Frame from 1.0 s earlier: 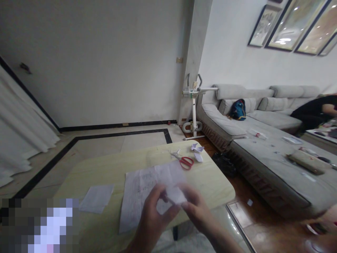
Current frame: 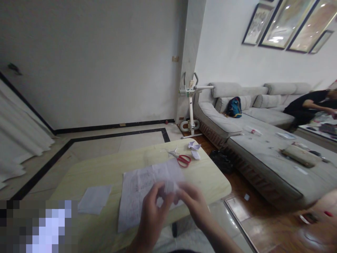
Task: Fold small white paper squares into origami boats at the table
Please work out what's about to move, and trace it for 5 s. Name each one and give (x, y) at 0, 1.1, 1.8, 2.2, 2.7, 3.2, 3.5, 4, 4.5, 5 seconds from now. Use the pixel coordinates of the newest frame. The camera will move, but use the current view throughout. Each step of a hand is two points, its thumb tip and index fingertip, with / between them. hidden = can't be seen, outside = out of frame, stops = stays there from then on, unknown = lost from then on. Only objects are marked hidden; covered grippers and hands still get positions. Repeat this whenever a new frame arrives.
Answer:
folded white paper boat: (171, 188) (177, 193) (173, 192) (169, 189) (173, 189) (174, 182) (172, 179) (173, 178) stops
left hand: (172, 191)/(168, 186) (173, 203)/(174, 193) (170, 201)/(168, 193) (166, 194)/(161, 186) (171, 193)/(169, 186) (171, 187)/(170, 182) (168, 180)/(167, 179) (171, 181)/(170, 180) (174, 182)/(172, 180) (174, 183)/(172, 184)
right hand: (177, 189)/(174, 190) (182, 189)/(175, 193) (182, 186)/(175, 188) (181, 187)/(178, 191) (178, 187)/(177, 191) (177, 179)/(175, 187) (176, 176)/(174, 182) (177, 173)/(177, 179) (181, 175)/(174, 171) (184, 176)/(175, 172)

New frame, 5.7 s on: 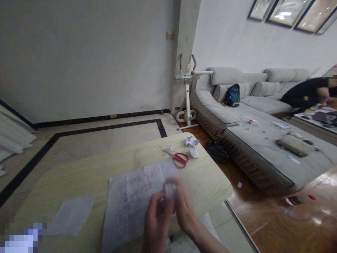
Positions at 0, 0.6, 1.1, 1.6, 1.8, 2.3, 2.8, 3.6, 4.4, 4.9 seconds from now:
folded white paper boat: (170, 190) (171, 188) (173, 194) (174, 205) (174, 205) (173, 200) (175, 197) (174, 201) (170, 198) (161, 186)
left hand: (172, 199)/(170, 198) (170, 198)/(168, 191) (169, 199)/(167, 190) (171, 211)/(168, 197) (174, 219)/(167, 195) (171, 208)/(169, 191) (175, 203)/(173, 192) (175, 202)/(174, 195) (167, 191)/(167, 191) (158, 189)/(155, 184)
right hand: (180, 188)/(168, 184) (176, 186)/(173, 182) (178, 200)/(174, 189) (173, 219)/(173, 196) (178, 215)/(176, 197) (181, 197)/(178, 197) (182, 202)/(178, 188) (178, 209)/(171, 195) (178, 204)/(172, 195) unknown

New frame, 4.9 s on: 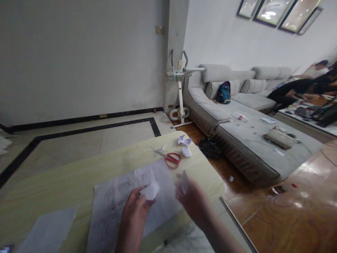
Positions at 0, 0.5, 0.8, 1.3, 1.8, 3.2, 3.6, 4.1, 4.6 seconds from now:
folded white paper boat: (151, 190) (148, 196) (147, 197) (149, 203) (153, 203) (164, 205) (163, 205) (162, 203) (161, 203)
left hand: (147, 194)/(145, 188) (143, 199)/(141, 195) (150, 204)/(144, 191) (152, 206)/(151, 195) (156, 209)/(152, 197) (163, 208)/(167, 199) (162, 208)/(166, 196) (158, 204)/(162, 199) (158, 206)/(160, 199)

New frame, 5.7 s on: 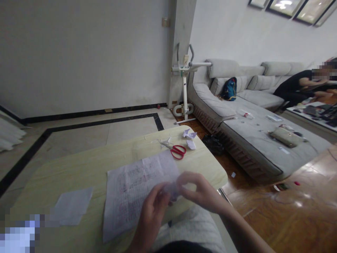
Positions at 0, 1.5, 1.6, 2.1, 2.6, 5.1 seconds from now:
folded white paper boat: (173, 189) (167, 190) (166, 191) (171, 189) (172, 183) (194, 151)
left hand: (169, 192)/(170, 186) (162, 190)/(163, 184) (163, 191)/(164, 184) (166, 191)/(168, 184) (163, 187)/(165, 181) unknown
right hand: (179, 190)/(177, 191) (172, 193)/(170, 191) (170, 193)/(170, 194) (175, 190)/(174, 194) (179, 183)/(175, 176) (195, 154)/(193, 151)

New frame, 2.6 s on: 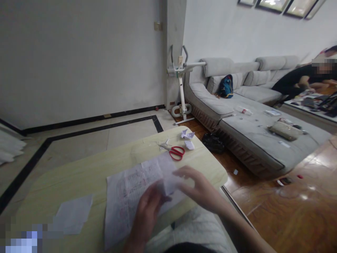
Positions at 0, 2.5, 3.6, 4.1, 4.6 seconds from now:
folded white paper boat: (170, 185) (193, 152) stops
white paper square: hidden hidden (77, 209) (82, 207) (143, 205)
right hand: (177, 185)/(173, 178) (194, 154)/(191, 151) unknown

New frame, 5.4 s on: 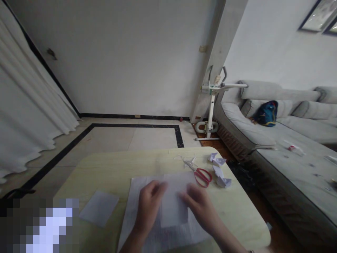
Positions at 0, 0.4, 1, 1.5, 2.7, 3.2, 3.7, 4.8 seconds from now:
white paper square: (174, 206) (179, 190) (180, 202) (174, 166) (176, 163) (172, 156) (173, 185) (97, 250)
stack of white paper squares: (100, 208) (100, 208) (100, 208) (100, 208) (100, 208) (100, 208) (96, 208) (127, 183)
left hand: (166, 183)/(160, 196) (105, 195)/(109, 194) (128, 196)/(130, 183) (170, 158)/(171, 161) (173, 156)/(175, 156) (165, 150)/(168, 151) (129, 186)/(140, 190) (88, 220)/(87, 208)
right hand: (180, 191)/(189, 201) (180, 187)/(183, 192) (177, 193)/(176, 190) (181, 159)/(180, 162) (185, 154)/(181, 149) (185, 146)/(182, 146) (105, 205)/(113, 191) (129, 183)/(133, 183)

